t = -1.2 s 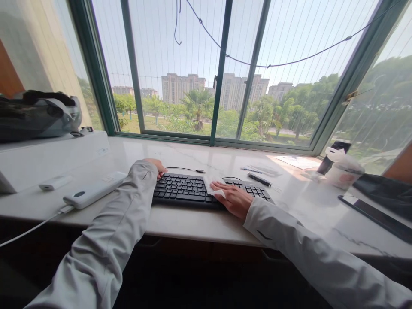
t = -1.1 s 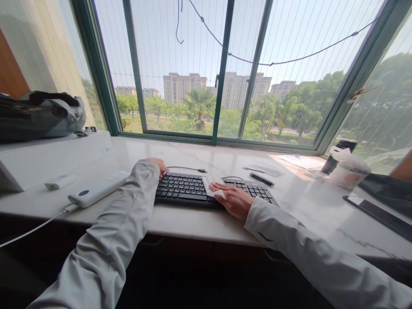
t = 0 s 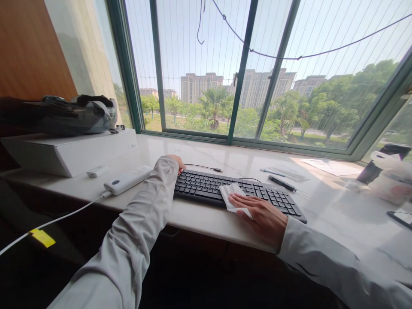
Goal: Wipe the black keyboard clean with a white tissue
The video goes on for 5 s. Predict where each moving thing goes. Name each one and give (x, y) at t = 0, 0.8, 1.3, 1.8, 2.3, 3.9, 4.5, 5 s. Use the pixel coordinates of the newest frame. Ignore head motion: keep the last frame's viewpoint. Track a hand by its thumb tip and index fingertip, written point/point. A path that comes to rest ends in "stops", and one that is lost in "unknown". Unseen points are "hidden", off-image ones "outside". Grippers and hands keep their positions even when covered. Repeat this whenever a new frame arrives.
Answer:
white tissue: (233, 197) (224, 193) (239, 192) (212, 181) (238, 186) (189, 173) (227, 180) (198, 176)
left hand: (187, 170)/(180, 172) (187, 170)/(180, 172) (187, 170)/(181, 172) (188, 171)/(180, 172) (188, 171)/(181, 172) (183, 166)/(179, 166) stops
right hand: (238, 213)/(226, 199) (225, 207)/(217, 194) (240, 201)/(231, 191) (209, 190)/(202, 184) (238, 194)/(229, 189) (189, 181)/(185, 177) (232, 187)/(223, 184) (200, 183)/(194, 179)

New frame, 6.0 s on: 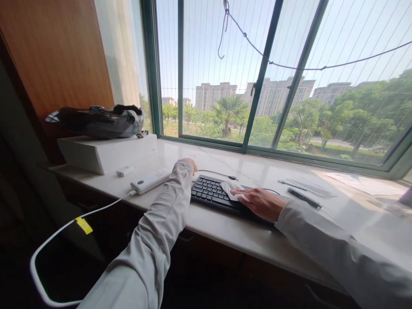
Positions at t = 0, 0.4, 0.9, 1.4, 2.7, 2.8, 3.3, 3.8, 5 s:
white tissue: (232, 191) (237, 190) (200, 181) (212, 188) (201, 187) (208, 189) (218, 193) (201, 190) (297, 219)
right hand: (240, 198)/(229, 194) (244, 198)/(234, 193) (196, 192)/(190, 187) (216, 197)/(209, 192) (203, 198)/(194, 195) (211, 200)/(203, 197) (222, 205)/(211, 199) (201, 205)/(192, 197) (317, 243)/(292, 226)

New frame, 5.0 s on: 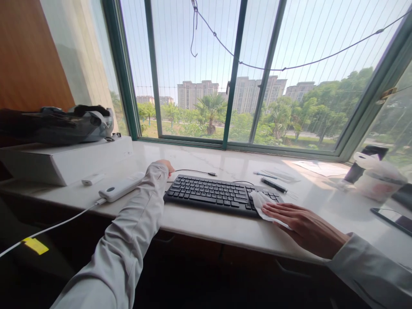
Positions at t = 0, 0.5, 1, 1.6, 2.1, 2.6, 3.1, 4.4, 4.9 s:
white tissue: (263, 205) (285, 209) (291, 190) (267, 181) (261, 193) (262, 187) (254, 195) (268, 205) (263, 209)
left hand: (176, 172)/(170, 176) (176, 172)/(169, 176) (176, 173)/(170, 176) (175, 168)/(170, 172) (178, 161)/(172, 166) stops
right hand: (278, 223)/(259, 212) (301, 229)/(282, 216) (300, 183)/(289, 192) (268, 172)/(264, 175) (263, 188)/(253, 187) (259, 188)/(254, 190) (258, 200)/(259, 205) (266, 203)/(271, 210) (262, 210)/(263, 216)

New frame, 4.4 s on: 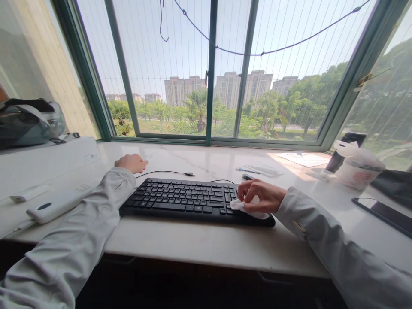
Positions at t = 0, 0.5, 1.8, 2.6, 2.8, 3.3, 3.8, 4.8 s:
white tissue: (245, 207) (239, 212) (250, 194) (258, 207) (254, 195) (269, 219) (257, 191) (279, 217)
right hand: (242, 205)/(249, 213) (237, 215)/(239, 220) (244, 190)/(249, 197) (257, 206)/(258, 210) (248, 192)/(254, 200) (266, 220)/(272, 229) (253, 188)/(261, 199) (276, 211)/(286, 226)

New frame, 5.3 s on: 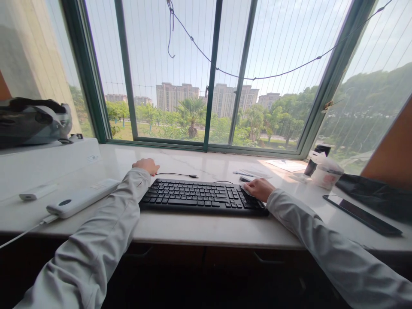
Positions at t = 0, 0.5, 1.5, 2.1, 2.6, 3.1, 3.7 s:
white tissue: (246, 188) (224, 186) (179, 183) (142, 195) (167, 209) (225, 214) (260, 210)
left hand: (159, 169)/(156, 174) (160, 170)/(156, 174) (154, 164)/(150, 168) (151, 163)/(146, 164) (154, 164)/(146, 164) (155, 165)/(147, 165) (152, 165)/(148, 170)

